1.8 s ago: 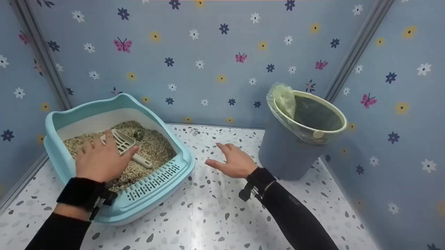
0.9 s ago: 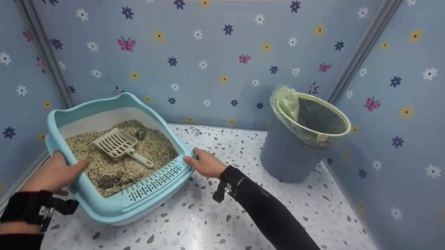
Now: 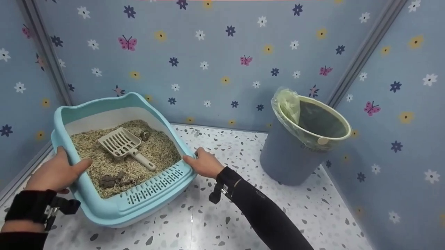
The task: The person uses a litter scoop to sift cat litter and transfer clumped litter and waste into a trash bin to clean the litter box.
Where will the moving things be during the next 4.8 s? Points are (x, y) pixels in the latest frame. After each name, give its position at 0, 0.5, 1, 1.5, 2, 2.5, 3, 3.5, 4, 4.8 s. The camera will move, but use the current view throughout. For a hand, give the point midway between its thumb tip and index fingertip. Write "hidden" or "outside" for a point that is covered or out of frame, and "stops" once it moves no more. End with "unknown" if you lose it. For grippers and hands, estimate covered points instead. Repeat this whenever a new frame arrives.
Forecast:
light blue litter box: (125, 160) (150, 165) (164, 166) (165, 166) (177, 167) (185, 169) (191, 170) stops
beige slotted litter scoop: (125, 146) (125, 146) (125, 146) (125, 146) (125, 146) (125, 146) (125, 146) (125, 146) (125, 146) (194, 154)
left hand: (71, 149) (102, 142) (120, 141) (122, 140) (137, 139) (146, 139) (153, 139) (149, 144) (147, 149) (145, 151)
right hand: (184, 154) (202, 169) (209, 165) (205, 155) (217, 160) (225, 165) (231, 167) (231, 167) (231, 155) (198, 170)

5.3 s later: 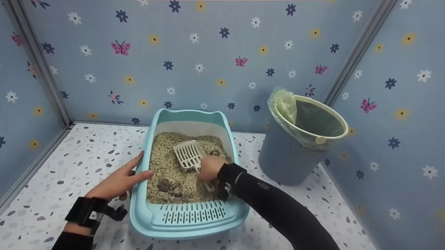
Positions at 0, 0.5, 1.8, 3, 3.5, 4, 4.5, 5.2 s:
beige slotted litter scoop: (192, 158) (192, 155) (216, 182) (176, 185) (172, 180) (173, 180) (172, 177) (177, 164)
gray-brown litter clumps: (167, 185) (167, 185) (167, 185) (159, 183) (159, 183) (160, 182) (159, 181) (165, 163)
right hand: (200, 174) (201, 164) (222, 166) (188, 182) (183, 177) (182, 178) (184, 175) (194, 164)

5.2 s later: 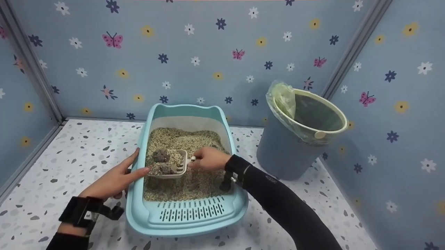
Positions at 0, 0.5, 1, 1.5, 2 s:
beige slotted litter scoop: (172, 164) (178, 152) (184, 151) (189, 150) (194, 154)
gray-brown litter clumps: (162, 160) (170, 146) (180, 146) (186, 148) (194, 154)
right hand: (191, 160) (193, 157) (200, 158) (202, 161) (206, 163)

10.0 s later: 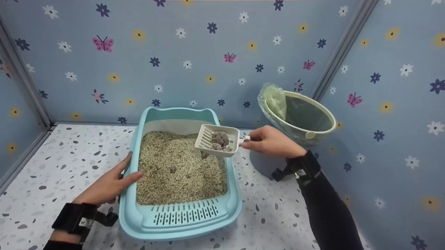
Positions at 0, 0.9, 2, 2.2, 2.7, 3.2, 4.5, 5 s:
beige slotted litter scoop: (222, 141) (292, 88) (297, 98) (297, 98) (291, 98) (290, 97) (210, 166) (213, 178)
gray-brown litter clumps: (220, 141) (290, 88) (299, 97) (296, 99) hidden hidden hidden hidden
right hand: (242, 145) (301, 103) (305, 109) (305, 109) (310, 107) (304, 108) (223, 161) (217, 157)

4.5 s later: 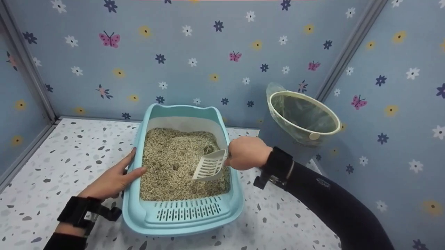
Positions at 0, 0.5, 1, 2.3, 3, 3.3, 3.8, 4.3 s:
beige slotted litter scoop: (213, 164) (217, 176) (214, 176) (177, 169) (170, 168) (169, 168) (167, 166) (165, 163)
right hand: (227, 159) (221, 156) (219, 155) (186, 165) (177, 166) stops

